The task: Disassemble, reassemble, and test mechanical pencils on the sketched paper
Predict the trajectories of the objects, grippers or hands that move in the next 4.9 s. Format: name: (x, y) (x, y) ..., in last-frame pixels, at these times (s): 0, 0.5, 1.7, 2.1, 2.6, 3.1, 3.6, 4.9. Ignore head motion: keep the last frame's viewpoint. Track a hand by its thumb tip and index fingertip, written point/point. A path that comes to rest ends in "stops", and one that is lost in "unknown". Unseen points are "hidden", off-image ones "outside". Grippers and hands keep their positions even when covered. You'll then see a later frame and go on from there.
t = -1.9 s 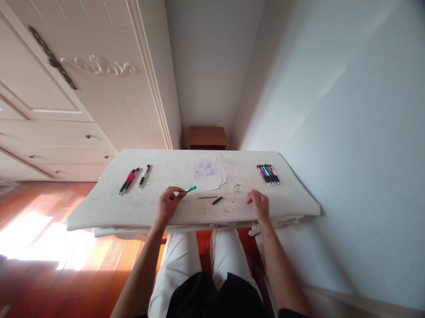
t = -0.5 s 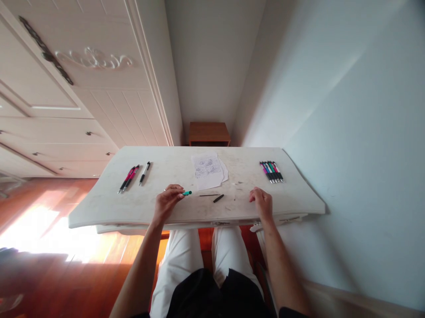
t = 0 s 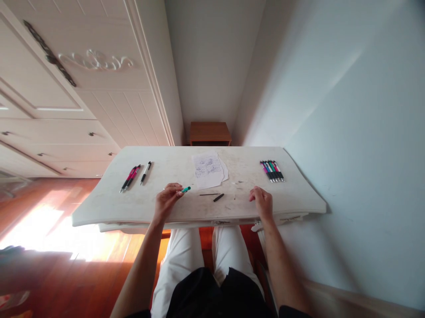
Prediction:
green pencil barrel: (185, 190) (187, 187) (189, 188) (189, 190) (191, 191) (193, 190) (191, 191) (193, 195)
left hand: (183, 192)/(182, 191) (183, 192)/(183, 190) (185, 193)/(185, 191) (185, 193)/(184, 191) (186, 194)/(185, 191) (188, 193)/(187, 191) (185, 191)/(186, 191) (193, 199)/(194, 193)
right hand: (256, 188)/(252, 200) (255, 188)/(252, 200) (255, 187)/(251, 200) (255, 188)/(251, 200) (255, 187)/(251, 199) (241, 187)/(238, 186) (234, 182)/(232, 184) (209, 197)/(208, 188)

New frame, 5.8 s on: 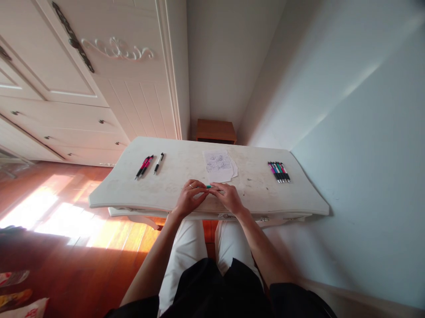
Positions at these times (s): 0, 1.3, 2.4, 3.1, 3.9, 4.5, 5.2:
thin pencil lead tube: hidden (216, 193) (212, 187) (211, 187) (211, 188) (223, 184) (221, 186)
left hand: (207, 193)/(209, 192) (201, 188)/(203, 189) (202, 188)/(205, 189) (204, 190)/(206, 191) (203, 190)/(206, 186) (200, 187)/(201, 184) (203, 188)/(205, 187)
right hand: (210, 191)/(207, 184) (215, 191)/(216, 193) (218, 188)/(214, 189) (217, 189)/(211, 190) (217, 188)/(213, 190) (227, 185)/(224, 184) (226, 186)/(221, 183)

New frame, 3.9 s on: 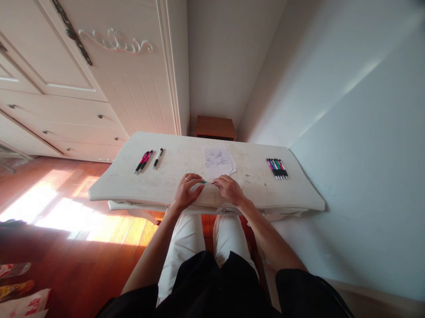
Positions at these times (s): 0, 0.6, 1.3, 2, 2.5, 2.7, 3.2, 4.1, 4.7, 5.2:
thin pencil lead tube: (210, 183) (222, 179) (219, 181) (216, 182) (220, 182) stops
right hand: (216, 183)/(212, 185) (226, 180)/(222, 179) (224, 181)/(220, 178) (214, 185)/(209, 179) (225, 186)/(222, 177) (227, 184)/(224, 183) (225, 184)/(221, 186) (225, 187)/(221, 188) (223, 186)/(221, 186) (226, 186)/(224, 179)

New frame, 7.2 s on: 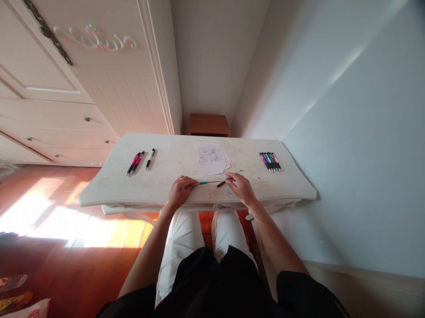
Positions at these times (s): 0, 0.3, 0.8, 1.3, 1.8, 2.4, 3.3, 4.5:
black pencil grip section: (221, 184) (221, 184) (221, 184) (221, 184) (221, 184) (221, 184) (224, 185) (235, 177)
right hand: (227, 180)/(224, 174) (226, 181)/(223, 175) (226, 181)/(223, 175) (221, 183)/(218, 177) (218, 184)/(216, 177) (241, 175)/(239, 169) (222, 185)/(220, 184) (227, 182)/(223, 179)

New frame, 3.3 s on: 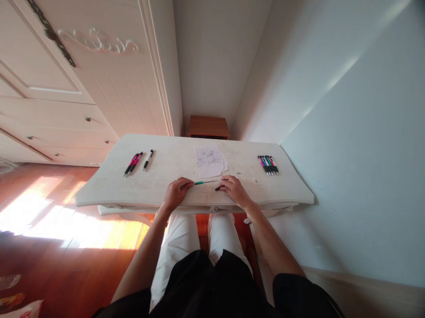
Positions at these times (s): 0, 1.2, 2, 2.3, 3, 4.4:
black pencil grip section: (219, 188) (226, 182) (211, 184) (210, 185) (206, 186) (204, 184)
right hand: (219, 187)/(217, 187) (224, 185)/(220, 181) (209, 186)/(207, 182) (209, 186)/(206, 182) (207, 188)/(204, 183) (206, 184)/(203, 184)

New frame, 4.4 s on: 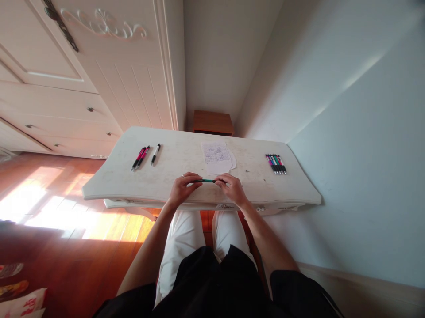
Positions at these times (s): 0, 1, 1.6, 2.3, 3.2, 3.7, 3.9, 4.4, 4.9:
green pencil barrel: (207, 180) (207, 178) (205, 179) (206, 177) (213, 175) (215, 178) (216, 179) (218, 181) (220, 182)
black pencil grip section: (218, 181) (219, 180) (217, 180) (217, 178) (225, 176) (227, 178) (227, 180) (231, 182) (232, 183)
left hand: (201, 183)/(202, 179) (201, 181)/(200, 173) (199, 179)/(199, 173) (200, 178)/(199, 169) (205, 173)/(209, 174) (210, 179)/(206, 169) (209, 179)/(208, 178) (211, 178)/(210, 175) (215, 183)/(212, 174)
right hand: (217, 181)/(213, 181) (219, 179)/(215, 180) (217, 179)/(213, 180) (217, 177)/(214, 177) (226, 175)/(221, 176) (228, 177)/(223, 178) (227, 178)/(223, 179) (230, 180)/(227, 182) (231, 181)/(228, 184)

